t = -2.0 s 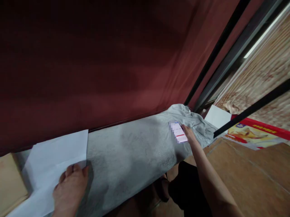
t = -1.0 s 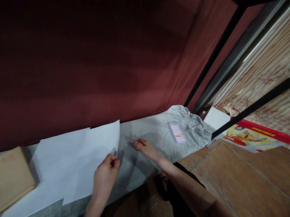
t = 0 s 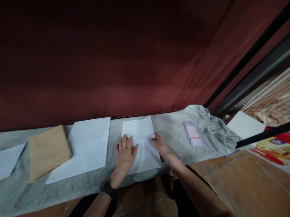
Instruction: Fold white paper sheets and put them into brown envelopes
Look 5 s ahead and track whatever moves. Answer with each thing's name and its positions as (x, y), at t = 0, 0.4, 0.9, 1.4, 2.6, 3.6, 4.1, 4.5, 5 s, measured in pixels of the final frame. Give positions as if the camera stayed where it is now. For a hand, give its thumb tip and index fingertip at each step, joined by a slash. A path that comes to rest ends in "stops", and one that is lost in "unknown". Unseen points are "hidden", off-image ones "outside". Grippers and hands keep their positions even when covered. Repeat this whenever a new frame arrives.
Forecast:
left hand: (135, 147)/(131, 138) (145, 152)/(139, 142) (138, 148)/(139, 138) (132, 145)/(128, 137) (134, 153)/(129, 143) (139, 151)/(137, 139) (136, 149)/(132, 137) (147, 155)/(147, 143) (148, 157)/(146, 146)
right hand: (152, 141)/(149, 138) (153, 139)/(151, 133) (137, 142)/(136, 135) (146, 142)/(148, 133) (148, 149)/(150, 139) (146, 147)/(147, 137) (150, 144)/(153, 135) (147, 148)/(146, 139) (149, 148)/(148, 138)

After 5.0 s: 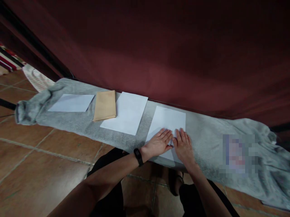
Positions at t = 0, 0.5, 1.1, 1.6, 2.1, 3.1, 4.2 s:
left hand: (172, 147)/(173, 136) (171, 147)/(172, 138) (168, 140)/(168, 129) (165, 127)/(166, 119) (161, 127)/(159, 118) (170, 132)/(171, 124) (170, 134)/(170, 126)
right hand: (174, 140)/(177, 131) (171, 139)/(172, 130) (174, 134)/(176, 126) (169, 127)/(170, 120) (183, 128)/(186, 125) (173, 125)/(171, 121) (177, 129)/(179, 122)

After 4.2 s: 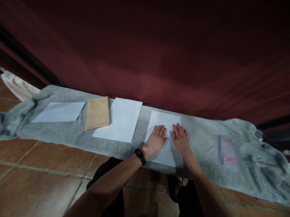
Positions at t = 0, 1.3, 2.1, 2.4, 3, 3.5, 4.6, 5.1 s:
left hand: (167, 139)/(166, 130) (159, 127)/(156, 118) (162, 144)/(164, 133) (159, 145)/(159, 133) (158, 166)/(165, 156) (156, 156)/(159, 153) (143, 138)/(153, 136) (146, 137)/(153, 137)
right hand: (172, 133)/(174, 126) (170, 129)/(172, 122) (172, 140)/(173, 131) (178, 140)/(179, 132) (177, 144)/(176, 134) (184, 148)/(177, 138) (185, 151)/(176, 143) (183, 147)/(177, 141)

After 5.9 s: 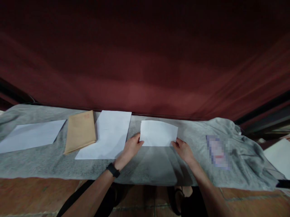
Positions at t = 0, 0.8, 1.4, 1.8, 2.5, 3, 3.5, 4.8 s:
left hand: (142, 142)/(142, 141) (139, 143)/(139, 136) (156, 145)/(159, 135) (153, 141)/(152, 132) (150, 141)/(148, 131) (152, 144)/(151, 134) (149, 143)/(146, 133) (147, 137)/(144, 127)
right hand: (173, 143)/(172, 144) (172, 143)/(172, 140) (160, 137)/(158, 132) (156, 138)/(156, 131) (166, 139)/(168, 131) (158, 142)/(160, 133) (164, 143)/(166, 134) (152, 147)/(153, 137)

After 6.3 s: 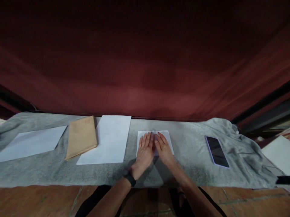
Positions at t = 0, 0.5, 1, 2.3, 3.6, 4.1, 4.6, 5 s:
left hand: (150, 147)/(153, 136) (152, 147)/(152, 136) (150, 149)/(151, 139) (154, 146)/(155, 136) (153, 153)/(154, 143) (149, 152)/(146, 141) (152, 147)/(151, 136) (152, 144)/(152, 135)
right hand: (157, 143)/(155, 135) (155, 142)/(156, 134) (169, 143)/(170, 137) (154, 142)/(153, 135) (156, 148)/(155, 139) (161, 148)/(164, 139) (161, 144)/(162, 136) (155, 140)/(155, 134)

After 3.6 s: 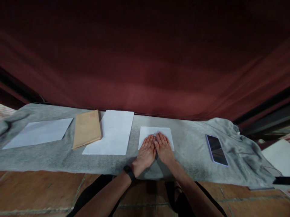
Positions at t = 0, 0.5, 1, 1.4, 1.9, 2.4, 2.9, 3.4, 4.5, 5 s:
left hand: (154, 148)/(155, 138) (150, 147)/(147, 136) (153, 142)/(153, 132) (154, 139)/(154, 131) (151, 137)/(149, 129) (156, 142)/(154, 132) (160, 150)/(160, 139) (159, 151)/(159, 140) (155, 140)/(156, 131) (152, 137)/(150, 128)
right hand: (157, 143)/(157, 135) (162, 144)/(165, 135) (163, 140)/(163, 133) (156, 136)/(157, 130) (161, 136)/(166, 129) (165, 139)/(170, 131) (157, 145)/(158, 136) (163, 147)/(165, 137) (155, 137)/(155, 131) (159, 135)/(163, 129)

